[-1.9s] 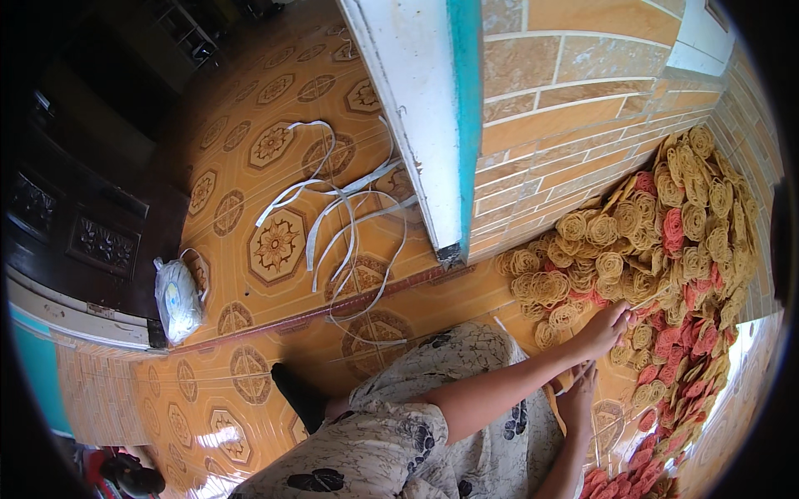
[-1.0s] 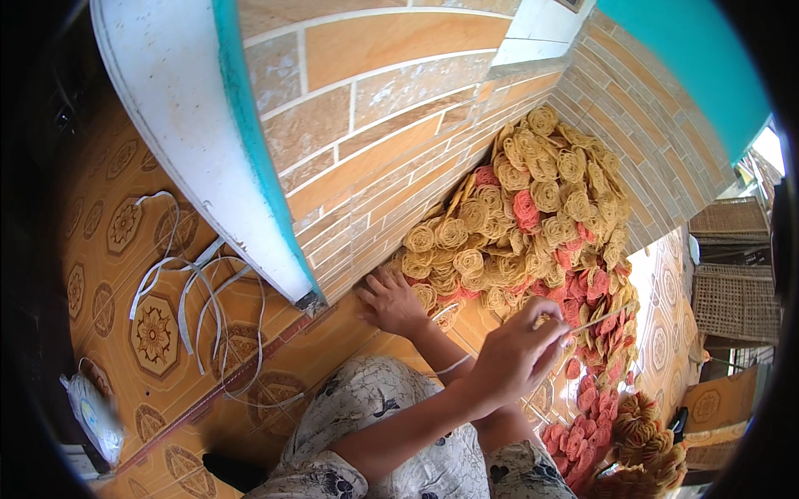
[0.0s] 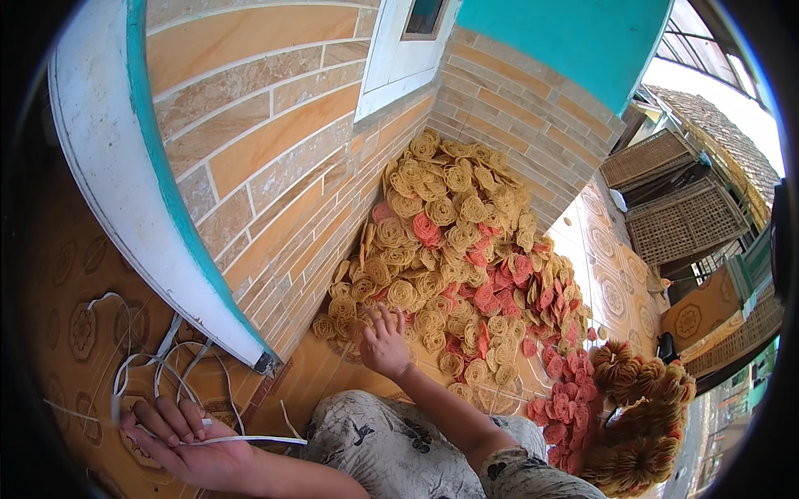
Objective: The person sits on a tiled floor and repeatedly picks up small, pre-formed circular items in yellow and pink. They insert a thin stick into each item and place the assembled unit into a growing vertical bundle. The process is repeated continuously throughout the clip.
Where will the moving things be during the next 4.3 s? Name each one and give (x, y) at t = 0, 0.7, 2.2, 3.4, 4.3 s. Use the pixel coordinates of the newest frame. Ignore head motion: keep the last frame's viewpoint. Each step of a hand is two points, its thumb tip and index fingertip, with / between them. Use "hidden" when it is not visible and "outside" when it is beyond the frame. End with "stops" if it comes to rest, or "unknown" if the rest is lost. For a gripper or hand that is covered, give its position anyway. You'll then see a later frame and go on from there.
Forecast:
thin wooden stick: (85, 415) (349, 269) (450, 336) (451, 358) (461, 362)
white plastic string: (256, 438) (370, 365) (324, 375) (318, 377) (309, 378)
yellow spiral cracker: hidden hidden hidden (453, 354) (448, 372)
left hand: (132, 428)/(133, 409) (348, 310)/(364, 306) (439, 353)/(439, 354) (442, 367)/(442, 371) (446, 377)/(442, 381)
right hand: (359, 346)/(353, 324) (462, 327)/(475, 302) (489, 356)/(486, 348) (467, 368)/(478, 351) (486, 349)/(488, 351)

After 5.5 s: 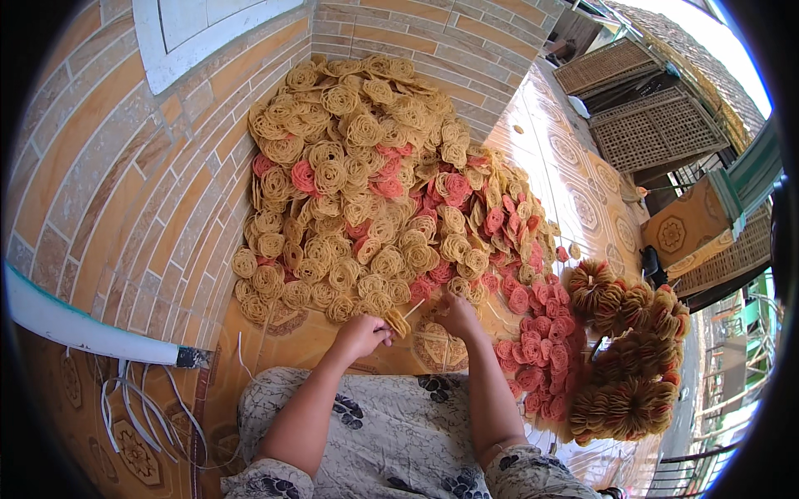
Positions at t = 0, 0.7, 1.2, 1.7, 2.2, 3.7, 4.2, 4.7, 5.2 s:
thin wooden stick: (408, 313) (424, 329) (424, 322) (422, 323) (422, 322) (423, 316) (410, 305) (407, 306) (399, 302)
white plastic string: (241, 358) (242, 355) (242, 354) (242, 353) (242, 351) (245, 344) (244, 342) stops
yellow spiral cracker: (393, 327) (410, 340) (406, 335) (405, 334) (405, 333) (407, 329) hidden hidden hidden
yellow spiral cracker: (399, 321) (416, 335) (412, 331) (411, 329) (411, 328) hidden hidden hidden hidden
yellow spiral cracker: hidden hidden hidden (437, 306) (437, 305) (420, 315) hidden hidden hidden
pink spiral cracker: (423, 288) (423, 288) (423, 288) (423, 288) (423, 288) (423, 288) (422, 286) (420, 285) (405, 293)
left hand: (390, 334)/(387, 339) (403, 345)/(401, 351) (400, 342)/(396, 347) (401, 341)/(399, 346) (403, 340)/(401, 344) (403, 337)/(406, 340) (390, 326)/(392, 328) (390, 325)/(393, 327) (383, 321)/(385, 322)
right hand: (433, 312)/(443, 301) (459, 333)/(470, 322) (441, 322)/(446, 318) (445, 308)/(450, 306) (445, 307)/(451, 304) (457, 297)/(470, 284) (431, 295)/(441, 278) (424, 290)/(430, 287) (428, 287)/(427, 281)

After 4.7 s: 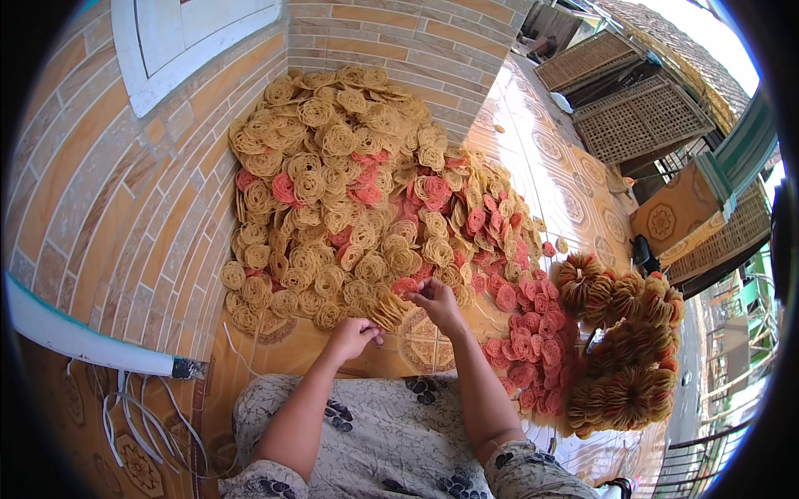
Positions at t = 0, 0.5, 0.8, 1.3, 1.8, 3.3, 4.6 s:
thin wooden stick: (393, 309) (386, 306) (389, 307) (391, 304) (389, 303) (350, 291) (387, 313)
white plastic string: (235, 349) (234, 348) (234, 348) (235, 347) (234, 346) (273, 353) (275, 357)
pink spiral cracker: (404, 288) (391, 297) (395, 300) (396, 295) (394, 294) hidden hidden
pink spiral cracker: (422, 271) (422, 271) (421, 275) (407, 283) (401, 282) hidden (319, 336)
left hand: (378, 329)/(381, 332) (371, 325)/(373, 327) (374, 327)/(376, 328) (376, 325)/(378, 326) (375, 323)/(377, 324) (353, 308)/(360, 316) (382, 329)/(382, 333)
right hand: (409, 293)/(415, 290) (414, 290)/(413, 284) (412, 288)/(414, 284) (422, 276)/(426, 276) (416, 278)/(419, 276) (388, 290)/(390, 277) (442, 254)/(412, 250)

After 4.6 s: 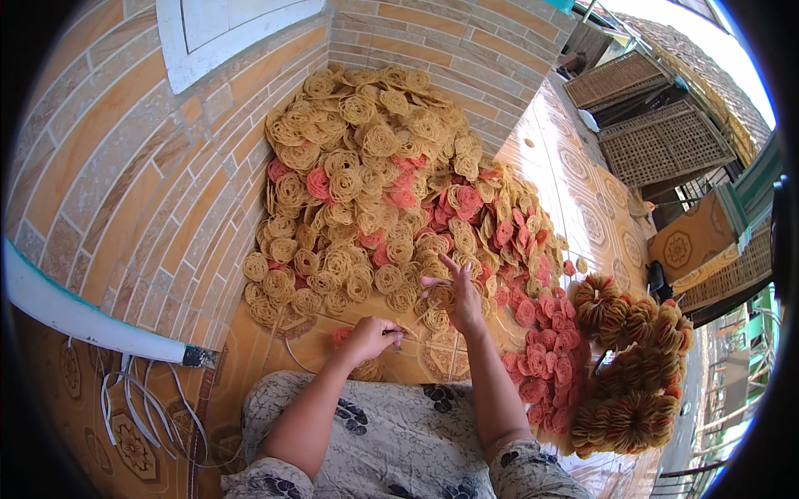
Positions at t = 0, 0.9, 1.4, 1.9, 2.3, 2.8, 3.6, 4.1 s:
thin wooden stick: (409, 318) (409, 301) (404, 304) (405, 305) (402, 299) (405, 302) stops
yellow spiral cracker: (438, 294) (400, 309) (396, 311) (395, 314) (394, 312) (395, 313) hidden hidden
yellow spiral cracker: hidden (425, 277) (403, 299) (399, 309) (398, 307) (399, 309) hidden hidden
yellow spiral cracker: hidden hidden hidden hidden (430, 277) (422, 277) (403, 305) hidden
left hand: (403, 335)/(402, 338) (396, 323)/(394, 326) (395, 316)/(392, 321) (395, 324)/(388, 332) (392, 321)/(389, 324) (397, 320)/(392, 327) stops
right hand: (471, 265)/(441, 258) (437, 275)/(439, 271) (413, 300)/(413, 297) (432, 279)/(434, 278) (432, 279)/(445, 262) (433, 281)/(438, 280) (437, 282)/(438, 268) (433, 282)/(439, 272)

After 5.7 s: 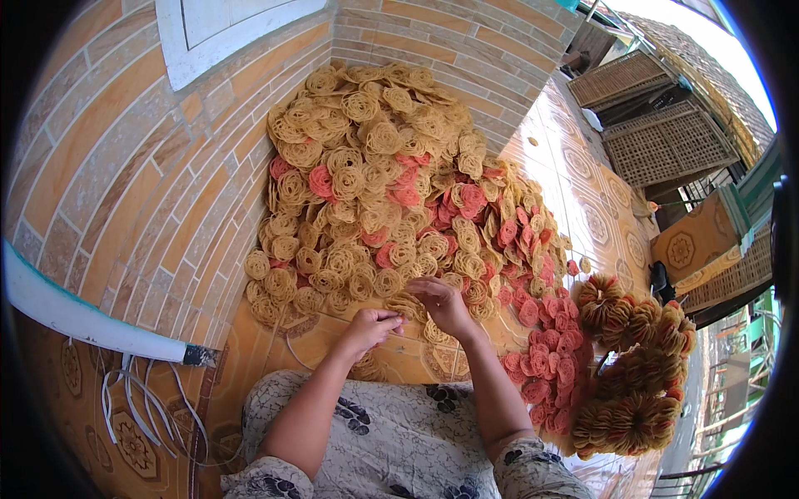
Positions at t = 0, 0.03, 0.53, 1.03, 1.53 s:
thin wooden stick: (408, 303) (405, 303) (394, 293) (380, 286) (389, 291)
yellow spiral cracker: hidden hidden (422, 284) (392, 281) (386, 290)
left hand: (400, 322)/(406, 322) (399, 320)/(405, 320) (382, 317)/(377, 321) (367, 306)/(366, 305) (376, 312)/(372, 314)
right hand: (423, 296)/(409, 285) (419, 301)/(404, 290) (421, 285)/(428, 274) (407, 288)/(407, 280) (408, 285)/(415, 281)

